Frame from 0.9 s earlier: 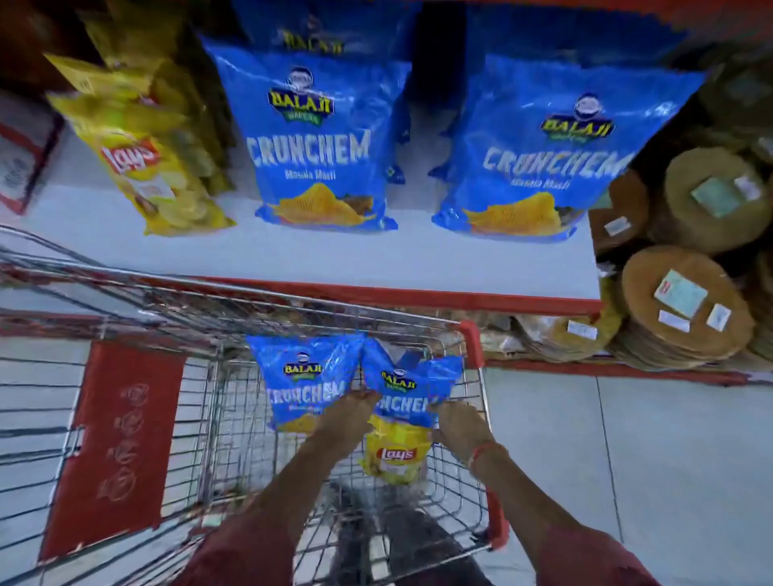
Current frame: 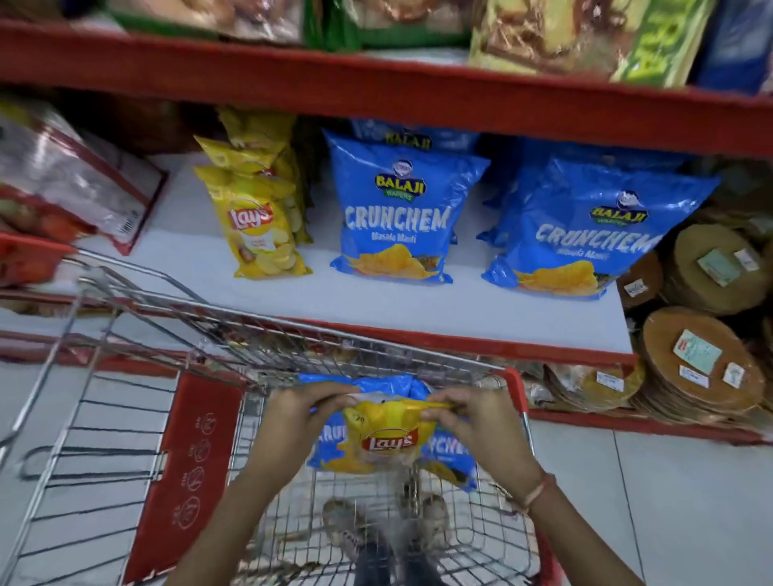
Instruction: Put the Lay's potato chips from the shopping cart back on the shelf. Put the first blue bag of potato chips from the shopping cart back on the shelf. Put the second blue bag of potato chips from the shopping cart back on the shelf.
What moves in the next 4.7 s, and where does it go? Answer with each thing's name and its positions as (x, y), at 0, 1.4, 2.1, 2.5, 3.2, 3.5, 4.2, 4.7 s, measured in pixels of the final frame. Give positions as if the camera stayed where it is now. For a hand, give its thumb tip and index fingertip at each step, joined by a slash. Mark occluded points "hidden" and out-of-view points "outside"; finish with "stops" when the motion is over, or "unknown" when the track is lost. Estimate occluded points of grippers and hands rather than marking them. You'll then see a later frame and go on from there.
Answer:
yellow Lay's chips bag: (386, 437) (258, 260) stops
blue Balaji Crunchem chips bag: (338, 417) (338, 417) (346, 450) (344, 415) (428, 282) stops
left hand: (349, 407)/(357, 396) (312, 388)/(303, 373) (302, 426)/(298, 422) (273, 407)/(275, 402) (369, 233)/(356, 226) (375, 240)/(368, 205) (421, 403)/(440, 378) (411, 420)/(413, 410)
right hand: (422, 415)/(423, 407) (370, 366)/(374, 368) (396, 416)/(393, 419) (410, 382)/(400, 377) (513, 228)/(507, 227) (514, 242)/(519, 222) (499, 419)/(494, 412) (503, 439)/(493, 438)

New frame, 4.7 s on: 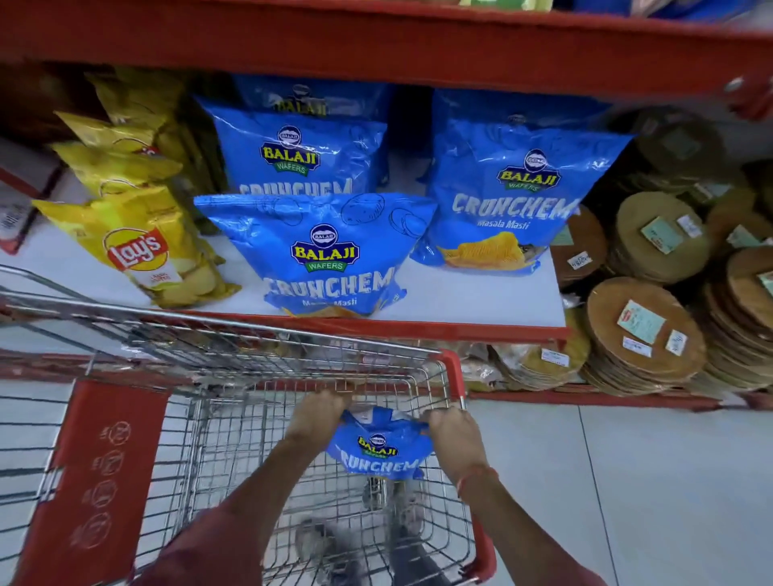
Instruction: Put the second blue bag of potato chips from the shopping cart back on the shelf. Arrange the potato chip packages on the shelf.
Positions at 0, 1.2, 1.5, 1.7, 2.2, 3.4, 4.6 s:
yellow Lay's chips bag: (139, 249) (139, 249) (139, 249) (139, 249) (145, 256) (121, 248) (121, 248)
blue Balaji Crunchem chips bag: (324, 256) (324, 256) (324, 256) (324, 256) (324, 256) (276, 261) (280, 258)
blue Balaji Crunchem chips bag: (379, 445) (571, 273) (560, 270) (560, 270) (560, 270) (560, 270) (547, 275)
left hand: (340, 412)/(344, 402) (464, 217)/(485, 212) (443, 175)/(425, 151) (150, 167)/(160, 144) (12, 207)/(47, 200) (190, 178)/(191, 169) (469, 196)/(484, 178)
right hand: (435, 425)/(425, 425) (674, 214)/(660, 206) (545, 165)/(547, 136) (294, 142)/(302, 113) (145, 180)/(154, 197) (351, 192)/(353, 182) (649, 259)/(617, 225)

